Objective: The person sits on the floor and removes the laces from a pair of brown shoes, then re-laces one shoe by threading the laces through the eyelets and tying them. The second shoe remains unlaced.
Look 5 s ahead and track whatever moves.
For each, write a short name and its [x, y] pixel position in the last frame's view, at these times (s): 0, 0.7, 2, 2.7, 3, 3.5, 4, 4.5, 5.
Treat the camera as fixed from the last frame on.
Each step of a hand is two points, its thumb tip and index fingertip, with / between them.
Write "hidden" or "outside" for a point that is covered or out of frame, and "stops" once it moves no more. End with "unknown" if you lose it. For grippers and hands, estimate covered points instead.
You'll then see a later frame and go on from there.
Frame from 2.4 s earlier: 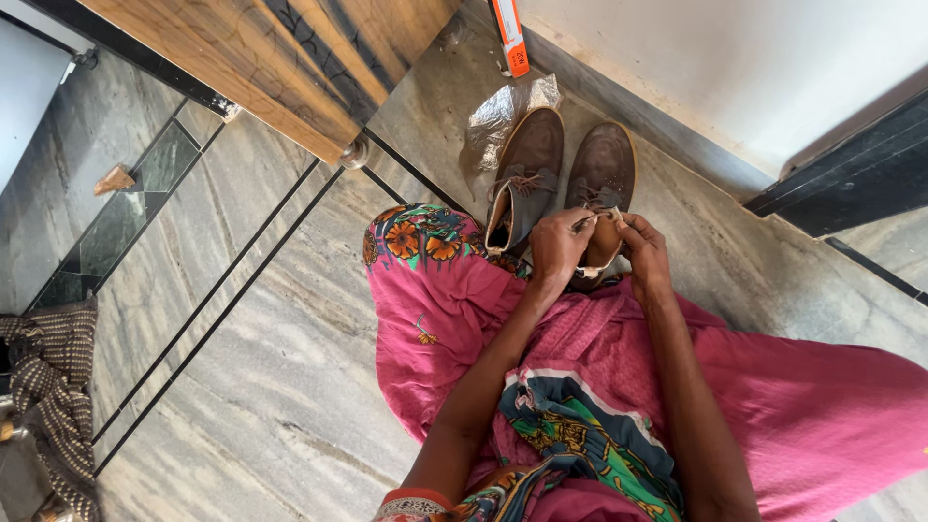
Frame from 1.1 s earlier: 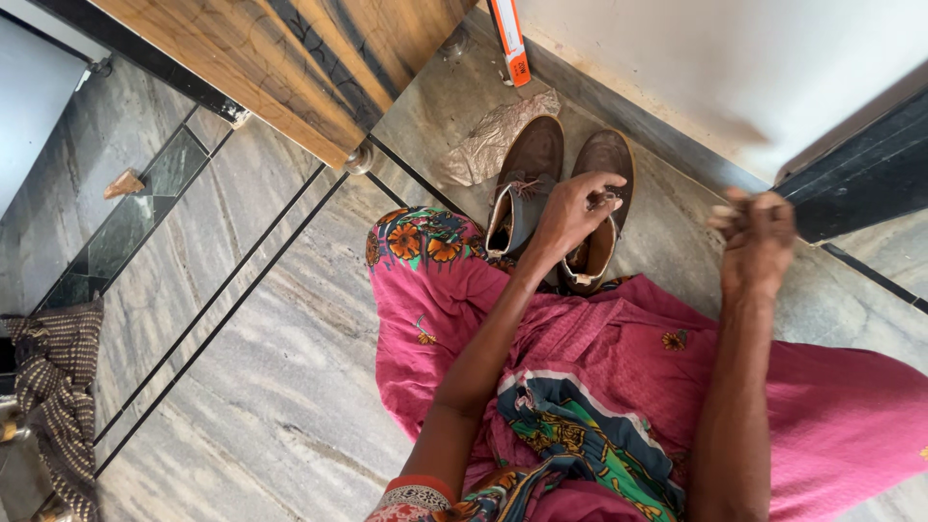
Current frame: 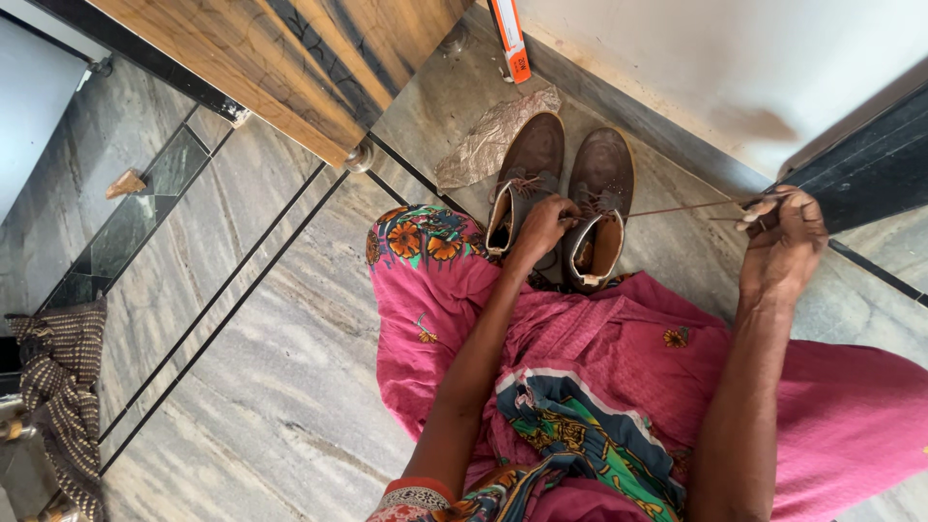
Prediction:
brown shoelace: [638, 213] [623, 212] [585, 193] [590, 215] [586, 208] [599, 201] stops
left hand: [574, 223]/[575, 213] [559, 199]/[558, 195] [594, 152]/[592, 139] [578, 223]/[570, 215] [567, 217]/[568, 212] [569, 217]/[570, 213] [571, 218]/[573, 211] [587, 220]/[592, 207] [591, 216]/[590, 208]
right hand: [795, 195]/[781, 194] [802, 206]/[788, 205] [629, 221]/[621, 211] [623, 223]/[625, 202] [605, 219]/[605, 200] [592, 228]/[588, 208] [617, 215]/[629, 201] [623, 212]/[634, 199] [614, 224]/[625, 202]

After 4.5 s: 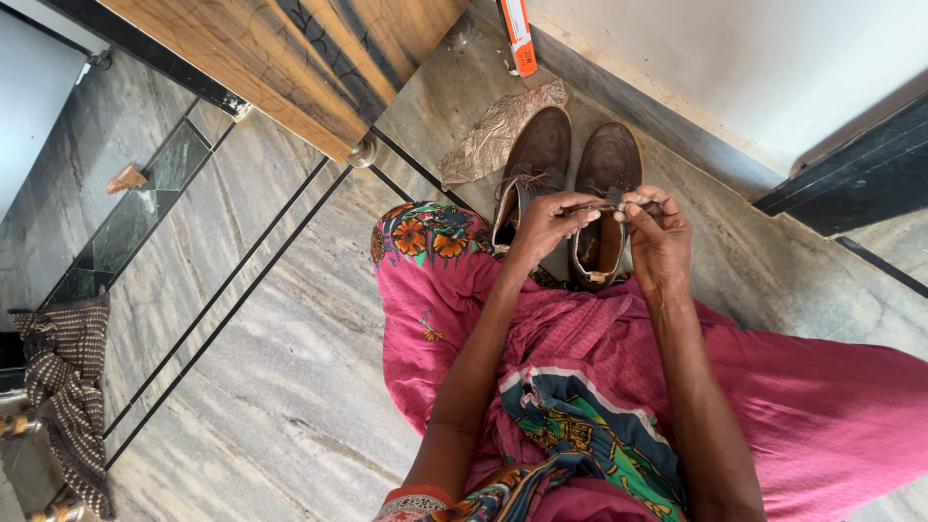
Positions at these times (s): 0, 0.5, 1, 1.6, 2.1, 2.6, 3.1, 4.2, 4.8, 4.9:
brown shoelace: [606, 202] [607, 202] [596, 198] [597, 200] [600, 201] [607, 195] [619, 211] [587, 196] [579, 180] [600, 196]
left hand: [595, 215]/[600, 201] [599, 211]/[598, 202] [556, 180]/[563, 187] [576, 216]/[578, 211] [603, 167]/[608, 164] [559, 157]/[568, 146] [575, 185]/[580, 175] [610, 206]/[578, 154] [585, 232]/[584, 194] [590, 228]/[591, 197]
right hand: [633, 207]/[643, 192] [623, 218]/[635, 196] [612, 220]/[613, 211] [591, 222]/[592, 215] [597, 217]/[600, 201] [642, 209]/[635, 206] [685, 202]/[674, 208] [621, 219]/[621, 213] [845, 163]/[826, 181] [798, 175]/[781, 190]

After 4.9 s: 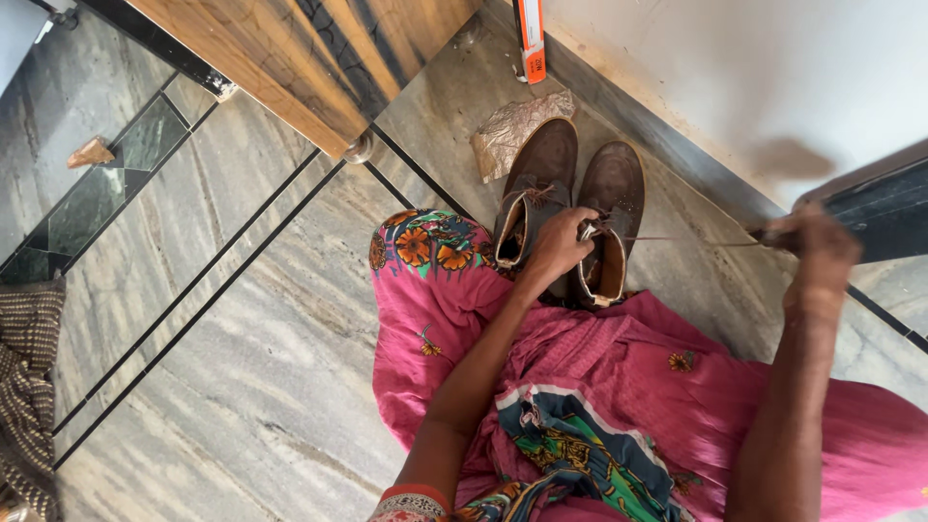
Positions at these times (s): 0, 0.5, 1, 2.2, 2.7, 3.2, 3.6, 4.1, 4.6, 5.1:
brown shoelace: [645, 238] [637, 193] [637, 193] [637, 193] [637, 193] [629, 238] [641, 252] [664, 284] [639, 253] [643, 252]
left hand: [590, 243]/[593, 212] [593, 234]/[608, 205] [581, 225]/[590, 204] [581, 208]/[583, 188] [588, 231]/[597, 201] [612, 244]/[611, 235] [610, 217]/[609, 215] [594, 138]/[604, 140] [585, 239]/[594, 202] [592, 239]/[610, 217]
right hand: [801, 210]/[783, 222] [610, 247]/[620, 237] [590, 264]/[596, 251] [593, 246]/[613, 220] [617, 245]/[634, 219] [631, 245]/[627, 237] [638, 248]/[630, 236] [631, 252]/[621, 235] [646, 242]/[641, 234] [769, 220]/[757, 231]

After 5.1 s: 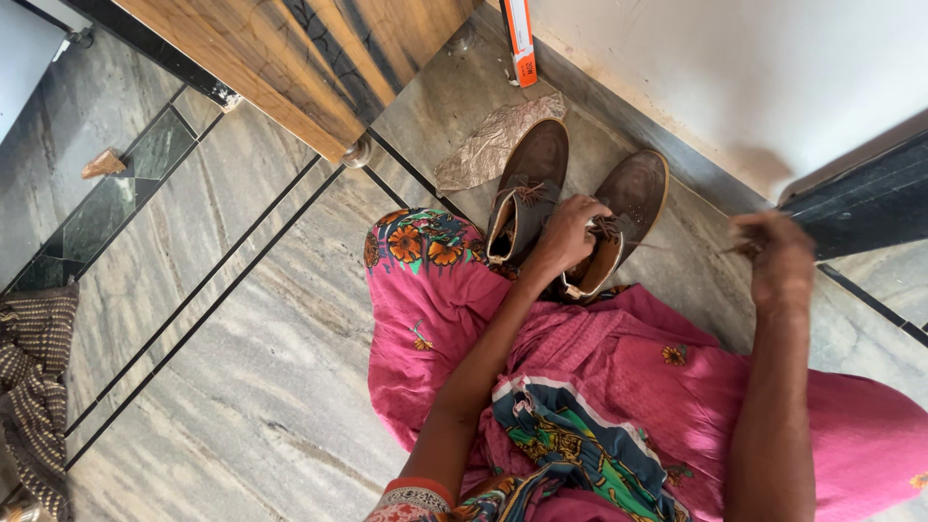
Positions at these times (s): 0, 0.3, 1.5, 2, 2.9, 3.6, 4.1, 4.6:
brown shoelace: [631, 238] [617, 229] [598, 220] [610, 225] [623, 228] [618, 216] [651, 203] [643, 213]
left hand: [588, 236]/[605, 214] [599, 235]/[606, 222] [594, 158]/[596, 160] [588, 222]/[592, 209] [593, 238]/[607, 225] [620, 199]/[617, 198] [627, 204]/[625, 202] [626, 225]/[619, 224]
right hand: [760, 214]/[749, 225] [659, 236]/[674, 219] [621, 257]/[625, 217] [628, 235]/[631, 231] [658, 227]/[666, 221] [616, 251]/[627, 220] [644, 233]/[647, 236] [627, 246]/[639, 226]

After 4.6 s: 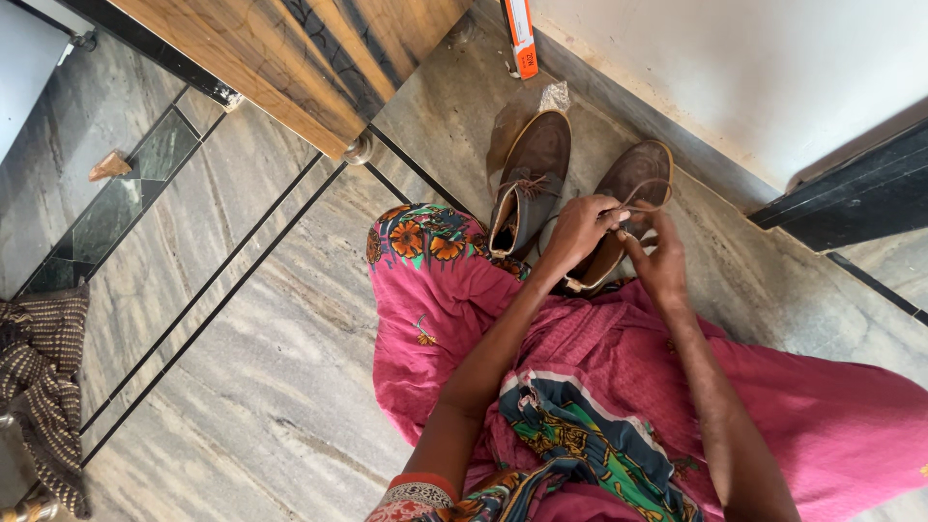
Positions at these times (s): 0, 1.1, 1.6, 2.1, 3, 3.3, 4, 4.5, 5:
brown shoelace: [642, 202] [606, 205] [613, 210] [605, 199] [626, 211] [622, 216] [612, 210] [646, 227] [657, 230]
left hand: [625, 214]/[618, 213] [600, 218]/[598, 195] [610, 215]/[608, 209] [635, 207]/[639, 196] [645, 198]/[653, 173] [607, 217]/[612, 212] [608, 222]/[612, 189] [583, 216]/[599, 194] [597, 209]/[608, 201]
right hand: [626, 236]/[638, 215] [607, 240]/[610, 226] [624, 224]/[624, 216] [633, 217]/[631, 212] [639, 215]/[638, 210] [642, 216]/[636, 210] [618, 222]/[620, 217] [734, 196]/[737, 199] [739, 197]/[741, 199]

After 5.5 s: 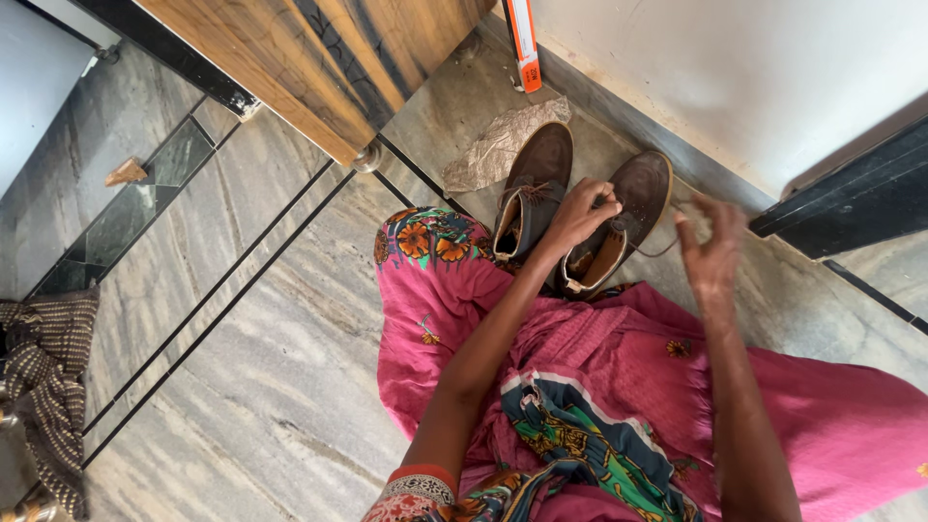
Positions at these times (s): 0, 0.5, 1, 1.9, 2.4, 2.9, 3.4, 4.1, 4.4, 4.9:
brown shoelace: [635, 232] [635, 207] [635, 209] [607, 208] [615, 213] [635, 213] [627, 216] [648, 197] [635, 215] [648, 236]
left hand: [620, 207]/[610, 204] [632, 190]/[628, 176] [622, 211]/[623, 209] [596, 190]/[599, 182] [587, 206]/[590, 178] [623, 224]/[625, 207] [662, 207]/[661, 202] [633, 198]/[636, 193] [663, 202]/[667, 193] [586, 230]/[595, 224]
right hand: [676, 218]/[694, 203] [628, 224]/[629, 221] [646, 219]/[652, 201] [622, 242]/[609, 223] [643, 219]/[645, 217] [653, 215]/[652, 214] [631, 229]/[632, 216] [677, 210]/[681, 197] [635, 229]/[631, 221] [735, 204]/[719, 206]

